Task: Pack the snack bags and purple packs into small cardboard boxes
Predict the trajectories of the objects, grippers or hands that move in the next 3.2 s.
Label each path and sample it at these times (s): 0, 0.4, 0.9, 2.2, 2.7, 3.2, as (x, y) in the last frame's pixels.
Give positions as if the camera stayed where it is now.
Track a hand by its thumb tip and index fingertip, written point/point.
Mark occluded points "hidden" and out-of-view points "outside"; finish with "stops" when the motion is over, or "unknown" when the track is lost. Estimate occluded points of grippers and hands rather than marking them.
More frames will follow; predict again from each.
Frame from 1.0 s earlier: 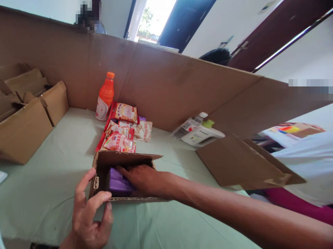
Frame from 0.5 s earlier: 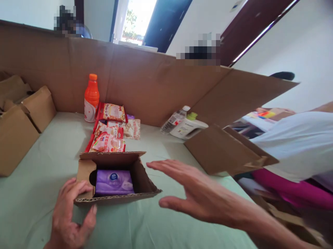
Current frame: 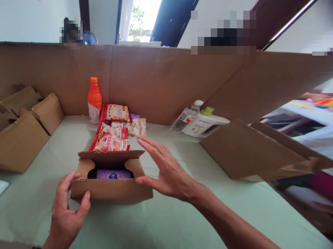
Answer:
small cardboard box: (112, 180) (113, 180) (105, 177) outside (256, 193) (256, 193)
small taped cardboard box: (20, 142) (20, 142) (20, 142) (20, 142) (20, 142) outside
left hand: (84, 191)/(74, 173) (83, 183)/(91, 170) (84, 178)/(89, 167) unknown
right hand: (137, 185)/(133, 148) (133, 186)/(128, 161) (131, 176)/(130, 147) outside unknown

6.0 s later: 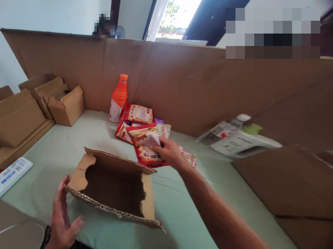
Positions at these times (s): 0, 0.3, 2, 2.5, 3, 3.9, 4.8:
small taped cardboard box: (114, 187) (116, 190) (130, 193) (140, 191) (133, 203) (128, 195) (125, 183)
pink snack bag: (187, 158) (187, 158) (187, 158) (179, 157) hidden hidden hidden
red snack bag: (148, 144) (200, 124) (126, 186) (126, 186) (126, 186) (126, 186) hidden
right hand: (148, 146)/(149, 144) (183, 143)/(190, 138) (168, 155)/(165, 157) (177, 147)/(187, 155) unknown

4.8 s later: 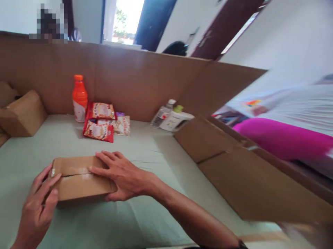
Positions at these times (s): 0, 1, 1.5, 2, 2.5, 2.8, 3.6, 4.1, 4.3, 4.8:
small taped cardboard box: (83, 178) (201, 132) (174, 139) stops
small cardboard box: (23, 114) (23, 114) (23, 114) (22, 118) (90, 181) (86, 182) (98, 170) stops
red snack bag: (102, 111) (102, 111) (102, 111) (102, 111) (102, 111) (102, 111) (102, 111) (102, 114) (103, 113) (119, 87)
left hand: (55, 190)/(62, 176) (131, 181)/(135, 173) (65, 142)/(62, 130) (25, 119)/(25, 117) (45, 204)/(57, 206) (49, 205)/(57, 196) (67, 192)/(78, 191) unknown
right hand: (107, 203)/(90, 171) (194, 139)/(203, 131) (128, 175)/(125, 168) (125, 174)/(122, 167) (125, 169)/(116, 165) (124, 167)/(117, 162) (138, 141)/(131, 143) (105, 115)/(103, 107) (102, 114)/(102, 108) (122, 97)/(129, 103)

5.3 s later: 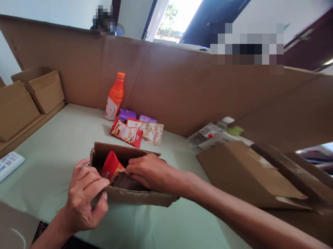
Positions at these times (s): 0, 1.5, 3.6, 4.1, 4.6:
small cardboard box: (133, 176) (139, 169) hidden hidden (279, 221)
small cardboard box: (16, 111) (16, 111) (16, 111) (16, 111) (86, 153)
red snack bag: (119, 173) (126, 167) hidden hidden hidden
red snack bag: (126, 133) (126, 133) (126, 133) (122, 134) (134, 146)
left hand: (102, 190)/(112, 186) (103, 175)/(101, 154) (83, 156)/(84, 146) unknown
right hand: (132, 173)/(135, 181) (153, 185)/(167, 153) (160, 167)/(162, 157) (127, 136)/(129, 131) (139, 146)/(139, 144)

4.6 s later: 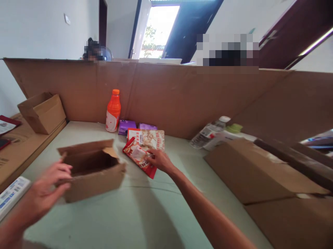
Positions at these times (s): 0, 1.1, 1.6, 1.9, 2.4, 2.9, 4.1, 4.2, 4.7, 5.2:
small cardboard box: (93, 170) (137, 180) (138, 182) (142, 178) (144, 180) (150, 180) (148, 177) (143, 175) (190, 167) (228, 161)
red snack bag: (140, 156) (141, 147) (138, 146) (193, 132) (145, 169) (133, 184) hidden hidden hidden hidden
left hand: (66, 182)/(67, 181) (112, 198)/(103, 182) (110, 198)/(103, 180) (105, 194)/(92, 170) (133, 189)/(129, 190) (132, 192)/(132, 193) (121, 179)/(128, 167) (119, 176)/(126, 167) (123, 182)/(121, 167) (122, 196)/(124, 187)
right hand: (145, 156)/(144, 154) (178, 182)/(167, 180) (143, 155)/(148, 159) (195, 139)/(186, 144) (160, 177)/(155, 184) (145, 187)/(146, 190) (168, 195)/(158, 171) (158, 204)/(148, 166) (198, 178)/(198, 155) (225, 163)/(246, 152)

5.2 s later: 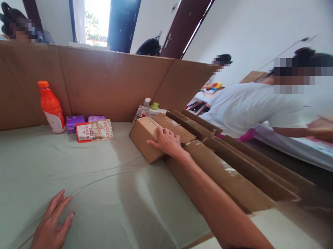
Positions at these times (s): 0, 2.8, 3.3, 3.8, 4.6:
small cardboard box: (148, 138) (145, 148) stops
small cardboard box: hidden (75, 179) (57, 208) (55, 205) (49, 191)
beige squid snack bag: (95, 131) (97, 133) (52, 171) (38, 185) (54, 190)
left hand: (69, 212)/(72, 199) (33, 222)/(20, 201) (20, 220)/(22, 200) (27, 218)/(34, 212) (34, 215)/(36, 216)
right hand: (147, 140)/(156, 129) (107, 129)/(114, 134) (99, 128)/(111, 128) (71, 155)/(76, 159) (80, 183)/(83, 182)

